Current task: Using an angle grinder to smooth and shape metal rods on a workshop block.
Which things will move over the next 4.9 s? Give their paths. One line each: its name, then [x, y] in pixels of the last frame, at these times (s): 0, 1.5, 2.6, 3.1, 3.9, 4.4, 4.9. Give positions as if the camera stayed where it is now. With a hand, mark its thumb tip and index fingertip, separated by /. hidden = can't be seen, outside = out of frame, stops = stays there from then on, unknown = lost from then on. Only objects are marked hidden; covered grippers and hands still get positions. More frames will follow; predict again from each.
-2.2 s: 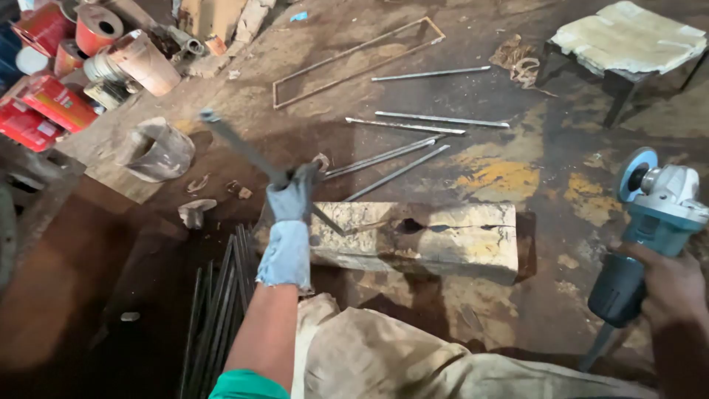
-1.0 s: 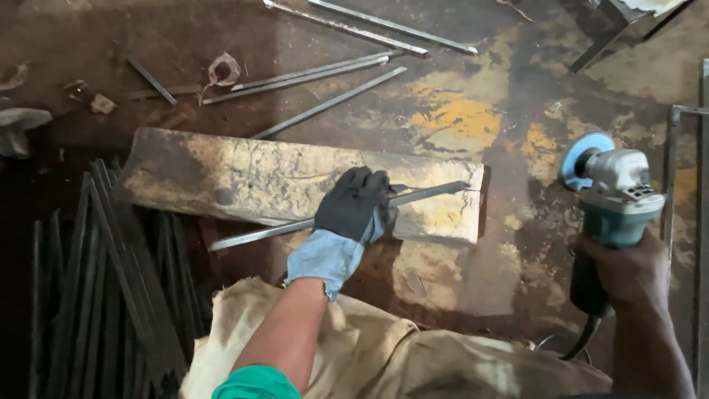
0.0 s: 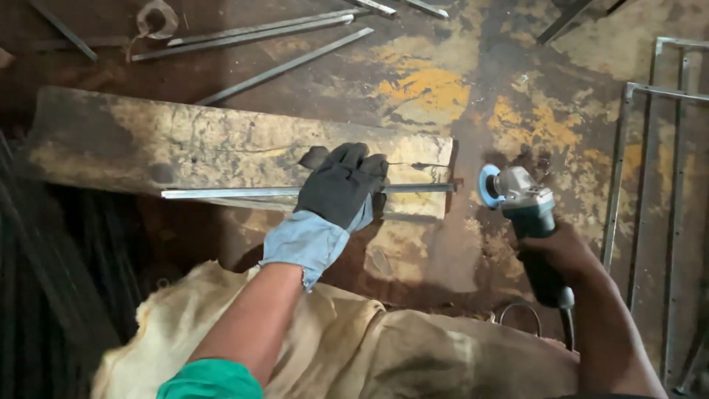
left hand: [378, 192]/[382, 168] [383, 234]/[377, 175] [395, 234]/[386, 177] [353, 203]/[365, 170] [377, 229]/[378, 176] [390, 228]/[383, 179] [388, 232]/[394, 176]
right hand: [521, 244]/[526, 225] [499, 254]/[503, 248] [498, 252]/[501, 245] [497, 252]/[501, 244] [499, 243]/[503, 239] [508, 251]/[531, 221] [488, 233]/[519, 193]

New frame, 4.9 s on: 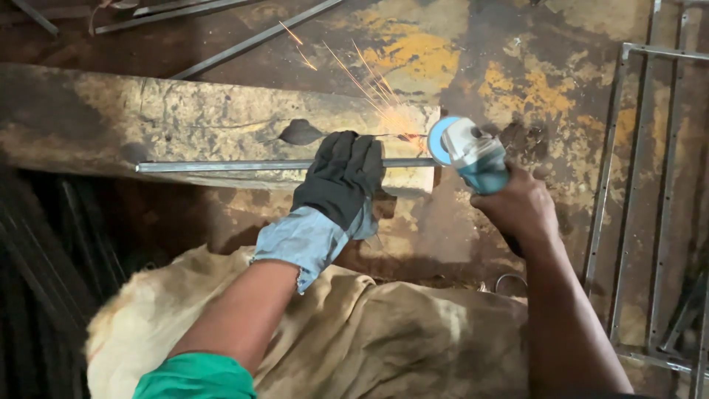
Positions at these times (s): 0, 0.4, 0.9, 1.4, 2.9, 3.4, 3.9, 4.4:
left hand: [372, 204]/[378, 144] [375, 193]/[380, 146] [371, 206]/[376, 143] [372, 213]/[376, 141] [376, 235]/[379, 161] [374, 231]/[378, 160] [374, 234]/[377, 161] [374, 223]/[371, 147]
right hand: [474, 202]/[506, 160] [471, 193]/[508, 157] [473, 205]/[499, 166] [473, 204]/[495, 172] [478, 208]/[504, 173] [476, 215]/[502, 184] [475, 215]/[499, 186] [494, 203]/[520, 180]

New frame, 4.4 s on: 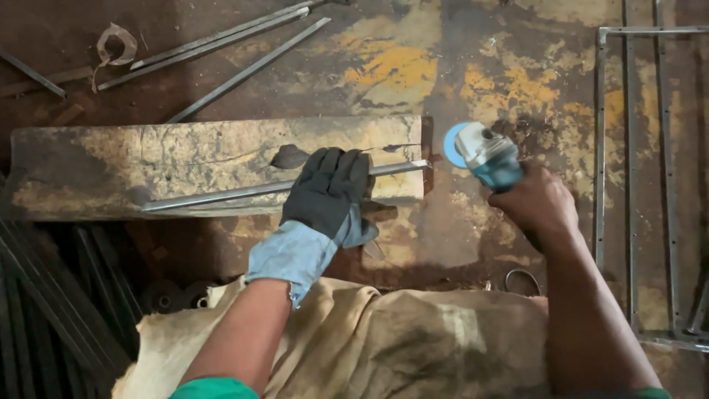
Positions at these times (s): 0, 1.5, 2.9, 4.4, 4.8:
left hand: [370, 231]/[360, 158] [365, 213]/[352, 140] [366, 217]/[351, 141] [365, 215]/[352, 135] [351, 177]/[343, 137]
right hand: [491, 199]/[516, 172] [478, 214]/[497, 190] [470, 218]/[484, 196] [507, 216]/[531, 193] [503, 215]/[522, 184]

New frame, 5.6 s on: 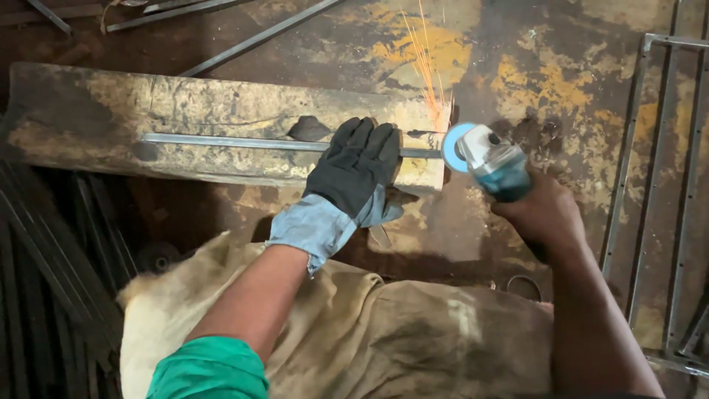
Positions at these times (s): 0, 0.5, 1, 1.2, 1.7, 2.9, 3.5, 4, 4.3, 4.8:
left hand: [397, 211]/[394, 132] [398, 211]/[397, 135] [397, 212]/[395, 137] [397, 213]/[396, 138] [396, 213]/[396, 137] [396, 212]/[396, 135] [359, 147]/[350, 123] [354, 140]/[351, 135] [357, 138]/[348, 126] [385, 201]/[358, 117]
right hand: [494, 211]/[516, 177] [490, 201]/[517, 170] [487, 190]/[523, 157] [492, 201]/[521, 164] [489, 193]/[523, 158] [495, 198]/[524, 163] [530, 210]/[521, 201] [519, 212]/[496, 198] [507, 216]/[486, 202] [506, 199]/[497, 207]

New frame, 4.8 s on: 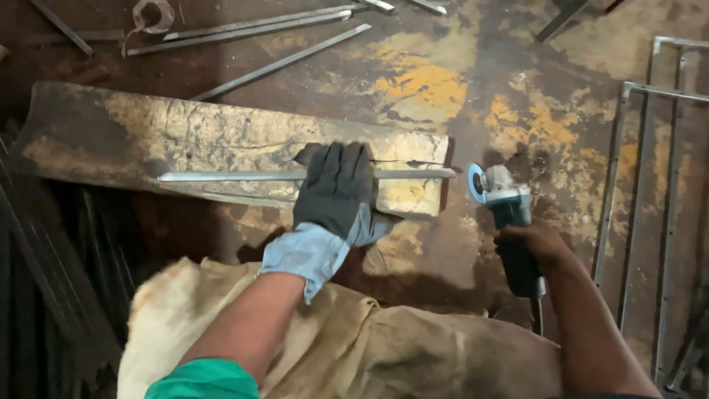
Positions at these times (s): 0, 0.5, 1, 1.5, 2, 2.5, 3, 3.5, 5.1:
left hand: [389, 225]/[366, 147] [392, 235]/[368, 158] [392, 236]/[368, 158] [386, 237]/[367, 158] [351, 178]/[348, 146] [328, 124]/[336, 109] [227, 116]/[217, 93] [283, 147]/[264, 120] outside/[289, 8]
right hand: [507, 227]/[499, 235] [493, 231]/[495, 231] [491, 227]/[511, 221] [480, 205]/[505, 181] [495, 200]/[505, 174] unknown

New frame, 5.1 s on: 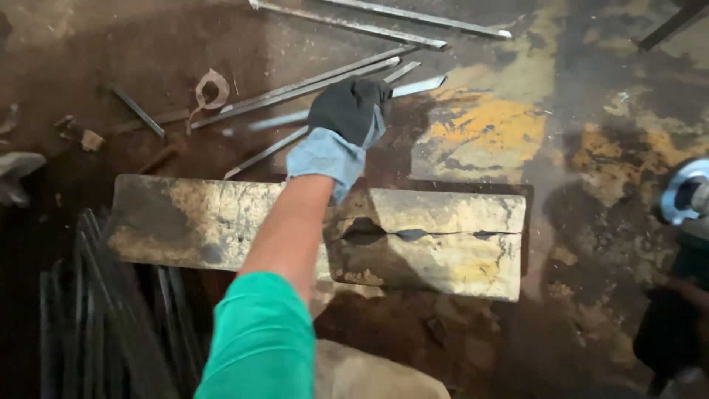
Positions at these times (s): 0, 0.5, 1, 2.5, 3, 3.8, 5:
left hand: [369, 85]/[359, 96] [476, 275]/[471, 263] [413, 275]/[415, 243] [462, 333]/[447, 253] [464, 334]/[447, 254] [463, 322]/[442, 240] [470, 323]/[451, 239]

